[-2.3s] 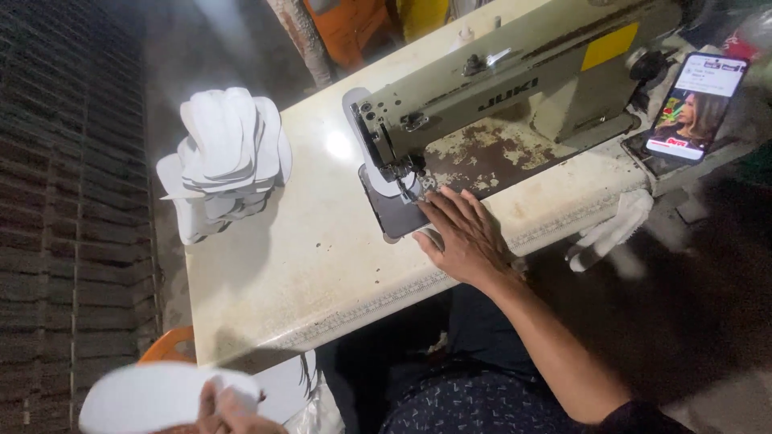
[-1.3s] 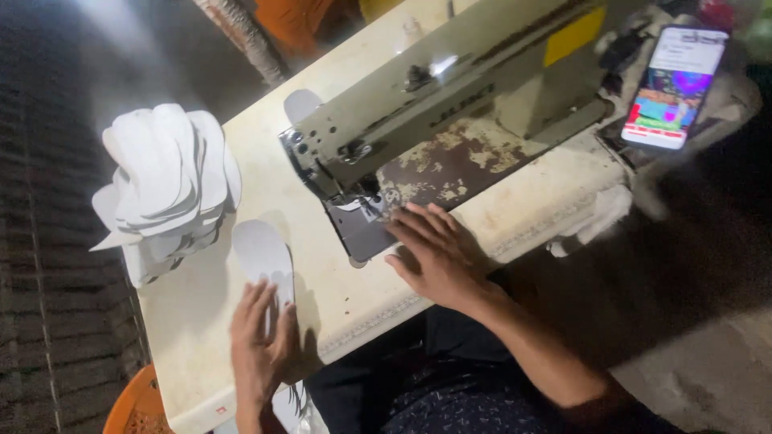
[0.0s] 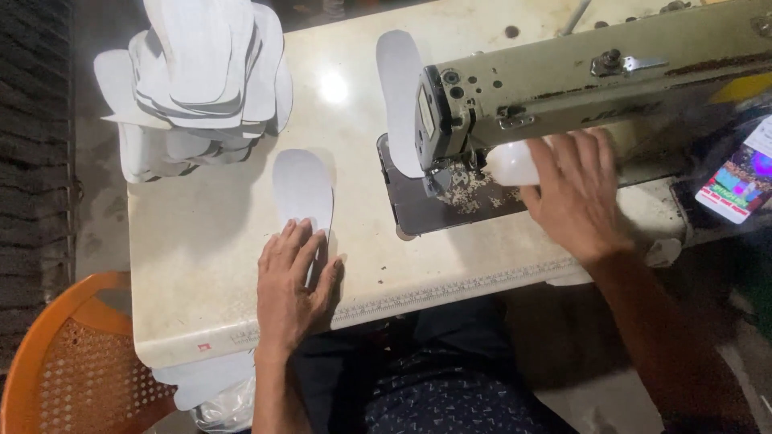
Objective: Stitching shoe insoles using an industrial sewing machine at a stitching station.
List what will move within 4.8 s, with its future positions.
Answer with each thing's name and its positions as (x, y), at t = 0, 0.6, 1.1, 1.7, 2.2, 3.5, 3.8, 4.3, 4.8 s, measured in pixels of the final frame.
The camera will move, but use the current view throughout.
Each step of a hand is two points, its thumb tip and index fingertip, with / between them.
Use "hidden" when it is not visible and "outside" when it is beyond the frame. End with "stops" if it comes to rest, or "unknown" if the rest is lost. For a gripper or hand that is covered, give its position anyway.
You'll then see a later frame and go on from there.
white plastic oil bottle: (519, 163) (498, 171) (498, 172) (498, 175) (498, 176) hidden hidden hidden hidden
white cloth rag: (645, 258) (645, 258) (645, 258) (645, 258) (645, 258) (645, 258) (645, 258) (582, 289) (675, 254)
right hand: (526, 176)/(530, 143) (511, 182)/(493, 161) (518, 182)/(495, 164) (516, 186)/(490, 166) (512, 194)/(496, 168) (558, 195)/(612, 152) (613, 274)/(660, 286) (606, 265)/(604, 260) (569, 262)/(602, 247)

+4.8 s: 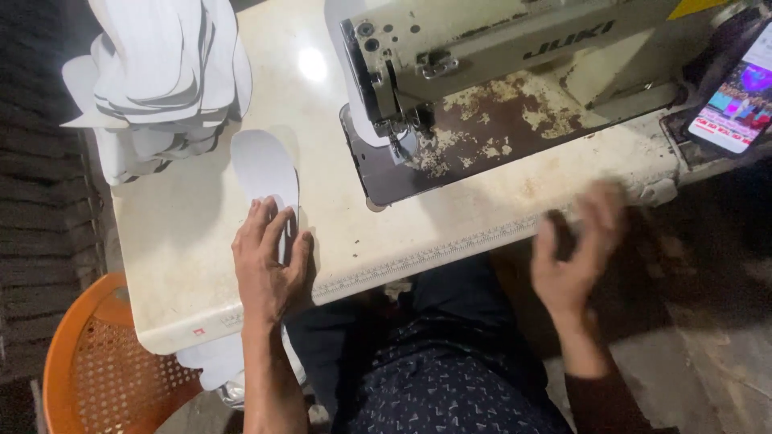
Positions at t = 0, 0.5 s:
white shoe insole: (268, 193) (298, 215)
left hand: (307, 233)/(290, 209) (320, 257)/(311, 226)
right hand: (543, 215)/(574, 195) (434, 181)/(438, 159)

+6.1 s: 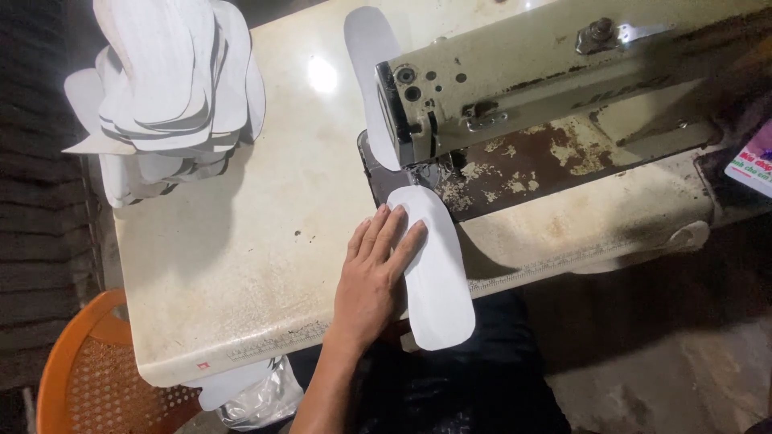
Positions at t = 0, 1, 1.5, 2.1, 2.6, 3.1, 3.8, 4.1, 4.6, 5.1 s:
white shoe insole: (432, 268) (433, 265) (434, 265) (434, 260) (433, 245) (429, 232) (417, 212) (413, 204) (403, 183) (387, 145)
white shoe insole: (372, 87) (372, 87) (372, 87) (372, 87) (372, 87) (356, 90) (351, 227) (348, 233) (382, 283) (425, 292)
left hand: (387, 261)/(425, 224) (390, 257)/(424, 221) (390, 255)/(424, 220) (400, 249)/(418, 219) (398, 212)/(394, 175) (339, 162)/(348, 133) (374, 315)/(354, 273) (374, 310)/(350, 245) (385, 319)/(371, 273) (403, 304)/(399, 272)

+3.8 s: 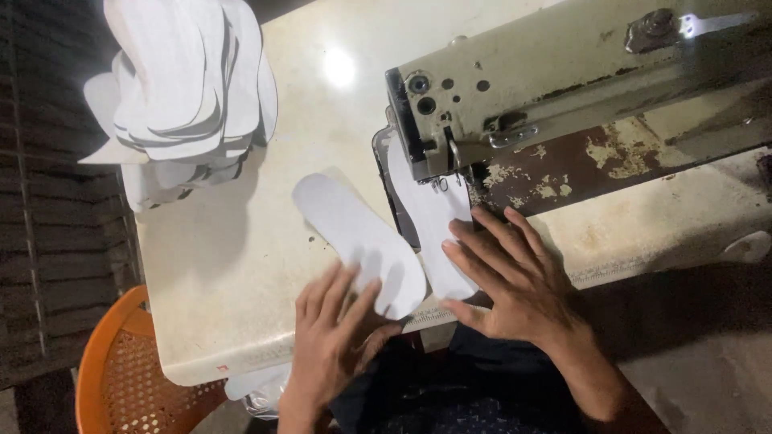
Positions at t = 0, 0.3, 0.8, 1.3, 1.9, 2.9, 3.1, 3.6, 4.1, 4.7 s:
white shoe insole: (434, 219) (430, 210) (420, 187) (402, 146) (397, 62) (389, 54) (385, 55) (136, 47) (168, 57) (168, 57)
white shoe insole: (361, 244) (357, 252) (394, 304) (441, 323) (486, 281) (476, 251) (469, 243) (445, 226) (433, 212) (435, 205)
left hand: (389, 323)/(368, 282) (389, 319)/(364, 252) (401, 327)/(386, 281) (420, 315)/(415, 282) (435, 280)/(444, 253) (383, 177)/(398, 139) (356, 163)/(373, 122) (108, 153)/(107, 115) (429, 282)/(416, 213) (428, 264)/(410, 205)
right hand: (440, 304)/(445, 244) (446, 279)/(445, 235) (453, 256)/(449, 221) (457, 262)/(450, 226) (475, 262)/(463, 233) (443, 305)/(460, 238) (474, 278)/(455, 245) (471, 273)/(450, 254) (473, 270)/(448, 235) (456, 266)/(453, 230)

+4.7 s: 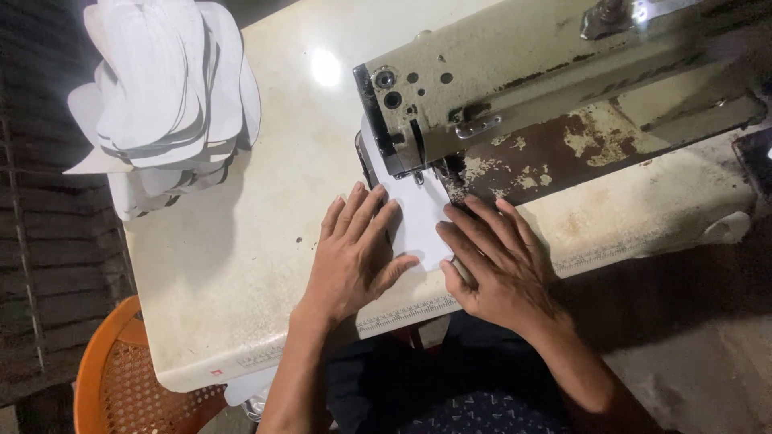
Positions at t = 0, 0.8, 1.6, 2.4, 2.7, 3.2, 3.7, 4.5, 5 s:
white shoe insole: (413, 199) (414, 192) (376, 201) (459, 239) (444, 232) (394, 203) (384, 194) (403, 186) (414, 191)
left hand: (416, 260)/(396, 202) (407, 224)/(395, 166) (415, 247)/(390, 191) (506, 298)/(483, 272) (477, 288)/(449, 258) (248, 351)/(209, 342) (234, 377)/(210, 375) (253, 381)/(239, 373) unknown
right hand: (443, 260)/(439, 225) (434, 234)/(443, 202) (440, 224)/(444, 183) (464, 222)/(452, 191) (466, 229)/(448, 211) (443, 280)/(438, 206) (427, 259)/(435, 202) (424, 242)/(435, 185) (435, 237)/(439, 207)

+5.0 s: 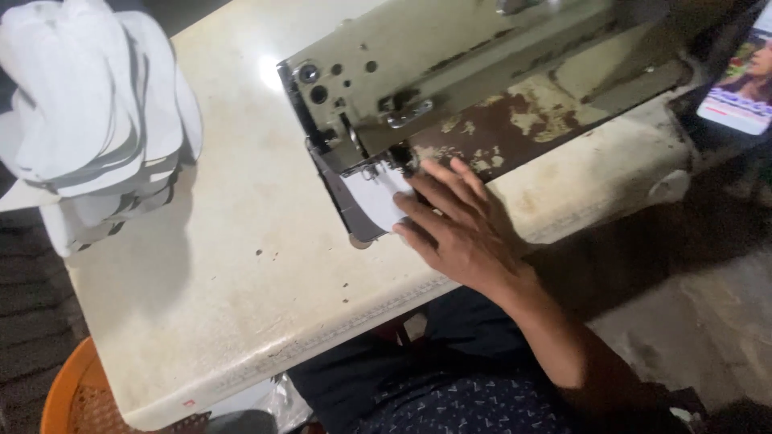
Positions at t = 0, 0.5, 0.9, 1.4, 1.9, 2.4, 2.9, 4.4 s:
white shoe insole: (368, 183) (380, 175) (389, 170) (319, 35) (319, 35) (319, 35) (319, 35) (70, 80)
white shoe insole: hidden (248, 386) (388, 333) (412, 305) (407, 288) (408, 270) (401, 257) (385, 225)
right hand: (398, 228)/(399, 198) (405, 232)/(405, 216) (407, 235)/(407, 207) (416, 246)/(398, 238) (416, 274)/(404, 224) (412, 259)/(406, 218) (419, 247)/(396, 216) (431, 255)/(399, 228)

